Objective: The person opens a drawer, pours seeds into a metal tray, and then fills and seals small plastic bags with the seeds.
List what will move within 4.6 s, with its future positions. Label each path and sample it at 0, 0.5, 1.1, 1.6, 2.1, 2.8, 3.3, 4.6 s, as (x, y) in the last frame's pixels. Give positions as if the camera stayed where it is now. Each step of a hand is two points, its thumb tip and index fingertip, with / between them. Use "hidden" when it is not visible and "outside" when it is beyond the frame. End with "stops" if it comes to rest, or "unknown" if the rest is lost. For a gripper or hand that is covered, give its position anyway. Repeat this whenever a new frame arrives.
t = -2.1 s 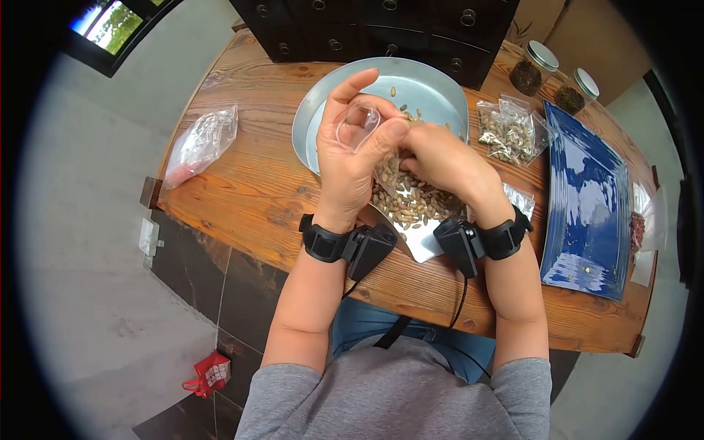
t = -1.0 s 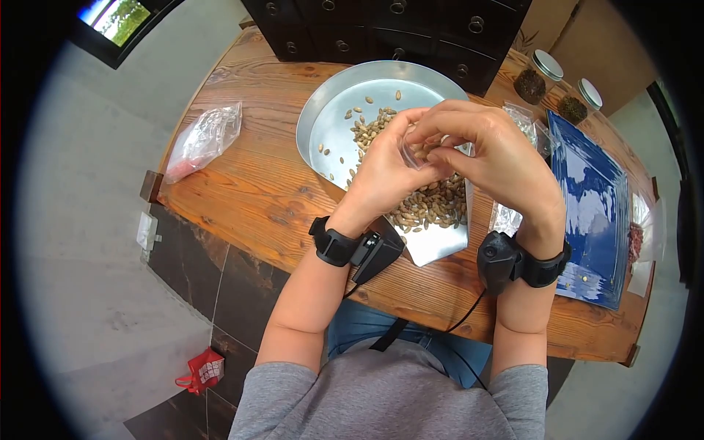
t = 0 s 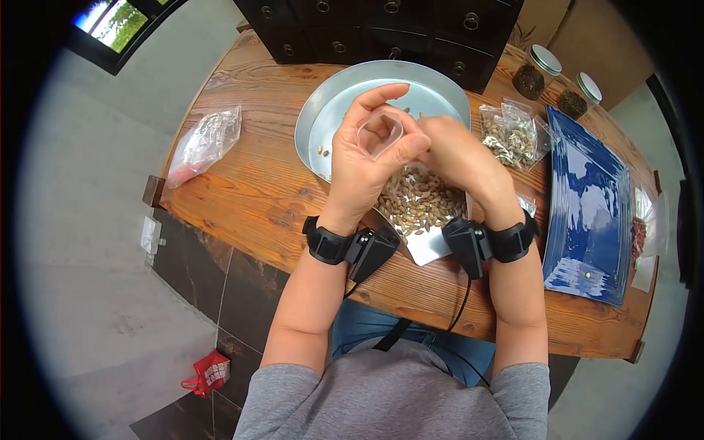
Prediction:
small clear zip bag: (381, 137) (418, 154) (407, 143) (352, 130) (397, 137) (396, 133) (424, 146) (414, 147)
left hand: (430, 145)/(404, 85) (444, 176)/(434, 126) (442, 154)/(426, 109) (388, 112)/(351, 79) (428, 140)/(406, 101) (435, 148)/(406, 95) (410, 118)/(412, 112) (404, 118)/(404, 123)
right hand: (417, 153)/(416, 149) (444, 134)/(435, 121) (434, 131)/(421, 113) (406, 187)/(392, 171) (435, 123)/(427, 108) (398, 159)/(414, 149) (444, 119)/(447, 114) (442, 130)/(452, 127)

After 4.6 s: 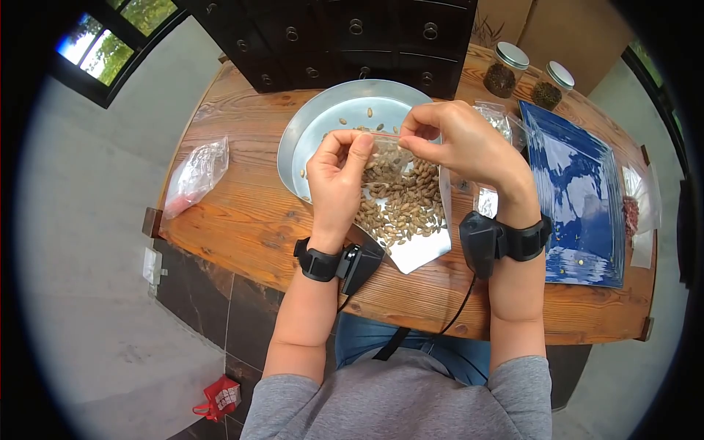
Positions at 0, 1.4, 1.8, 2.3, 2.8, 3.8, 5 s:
small clear zip bag: (386, 162) hidden (507, 162) stops
small clear zip bag: (486, 201) (486, 201) (486, 201) (474, 233) (468, 238) (494, 234) (478, 208)
left hand: (368, 137)/(370, 141) (389, 145)/(394, 131) (379, 140)/(382, 128) (387, 145)/(391, 135) (388, 148)/(392, 138) (438, 189)/(434, 153) (458, 195)/(450, 190)
right hand: (406, 142)/(416, 138) (536, 117)/(535, 109) (493, 224)/(499, 202) (488, 236)/(498, 223) (488, 232)/(495, 228) (494, 204)/(495, 200) (465, 204)/(462, 208)

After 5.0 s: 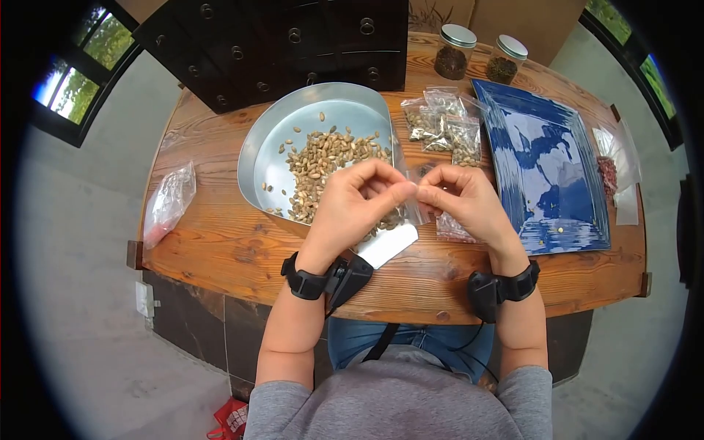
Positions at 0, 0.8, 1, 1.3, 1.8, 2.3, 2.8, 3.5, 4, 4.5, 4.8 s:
small clear zip bag: (409, 189) (404, 183) (403, 183) (406, 190) (412, 181) (393, 191) (392, 203) (327, 207) (313, 187) (336, 183) (350, 197)
left hand: (407, 182)/(399, 178) (406, 182)/(405, 188) (401, 178)/(402, 185) (393, 184)/(389, 191) (421, 207)/(410, 144) (405, 201)/(410, 157) (411, 216)/(410, 175) (383, 220)/(384, 161) (368, 185)/(357, 153) (376, 196)/(365, 168) (387, 198)/(378, 168)
right hand: (418, 190)/(418, 195) (407, 197)/(411, 193) (409, 193)/(415, 190) (415, 186)/(424, 180) (429, 174)/(439, 168) (414, 187)/(416, 178) (409, 197)/(411, 184) (370, 171)/(351, 161) (345, 153)/(339, 147) (354, 169)/(347, 136) (363, 171)/(346, 139)

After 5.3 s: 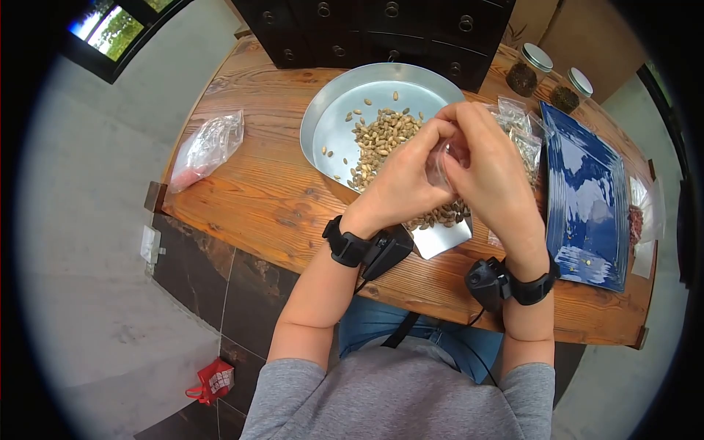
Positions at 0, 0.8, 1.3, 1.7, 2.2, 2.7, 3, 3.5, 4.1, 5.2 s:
small clear zip bag: (440, 167) (292, 117) (325, 108) (368, 115) (411, 140) (410, 144) (391, 135) (372, 134) (408, 136) (382, 122)
left hand: (465, 179)/(459, 146) (300, 84)/(289, 87) (352, 91)/(333, 78) (403, 111)/(382, 86) (440, 151)/(430, 125) (444, 156)/(431, 117) (425, 126)/(408, 97) (366, 92)/(382, 75) (434, 155)/(422, 111) (411, 119)/(384, 74)
right hand: (450, 150)/(452, 121) (356, 122)/(357, 101) (415, 176)/(396, 140) (417, 168)/(414, 152) (429, 123)/(424, 109) (426, 136)/(413, 119) (439, 110)/(431, 86) (414, 181)/(404, 162) (439, 121)/(433, 117) (431, 191)/(411, 156)

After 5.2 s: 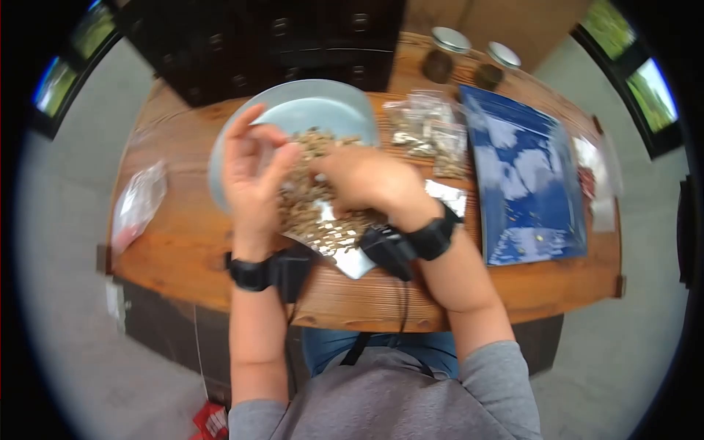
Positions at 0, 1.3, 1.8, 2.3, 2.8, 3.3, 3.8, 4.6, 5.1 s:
small clear zip bag: (267, 159) (301, 162) (258, 175) (278, 157) (303, 171) (250, 158) (281, 155) (304, 163) (283, 158)
left hand: (297, 149)/(263, 107) (336, 166)/(321, 128) (258, 138)/(252, 109) (312, 151)/(292, 122) (342, 176)/(329, 133) (288, 142)/(262, 113) (318, 154)/(298, 121) (341, 177)/(320, 126) (330, 160)/(302, 115)
right hand: (344, 211)/(318, 179) (306, 147)/(295, 137) (325, 212)/(309, 188) (331, 155)/(328, 150) (312, 161)/(303, 152) (337, 220)/(322, 192) (322, 152)/(322, 144) (295, 149)/(288, 134) (297, 130)/(298, 118)

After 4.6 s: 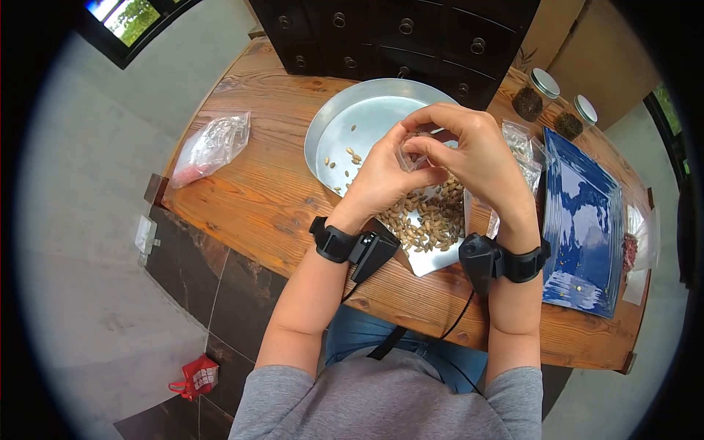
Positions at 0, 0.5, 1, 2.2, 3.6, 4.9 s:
small clear zip bag: (412, 155) (397, 145) (359, 138) (410, 159) (419, 158) (458, 202)
left hand: (444, 178)/(433, 127) (441, 160)/(423, 113) (405, 135)/(378, 87) (445, 170)/(435, 131) (416, 132)/(420, 134) (453, 176)/(452, 175)
right hand: (418, 140)/(413, 125) (427, 124)/(427, 114) (421, 178)/(413, 153) (423, 152)/(413, 138) (446, 136)/(446, 132) (490, 202)/(498, 200)

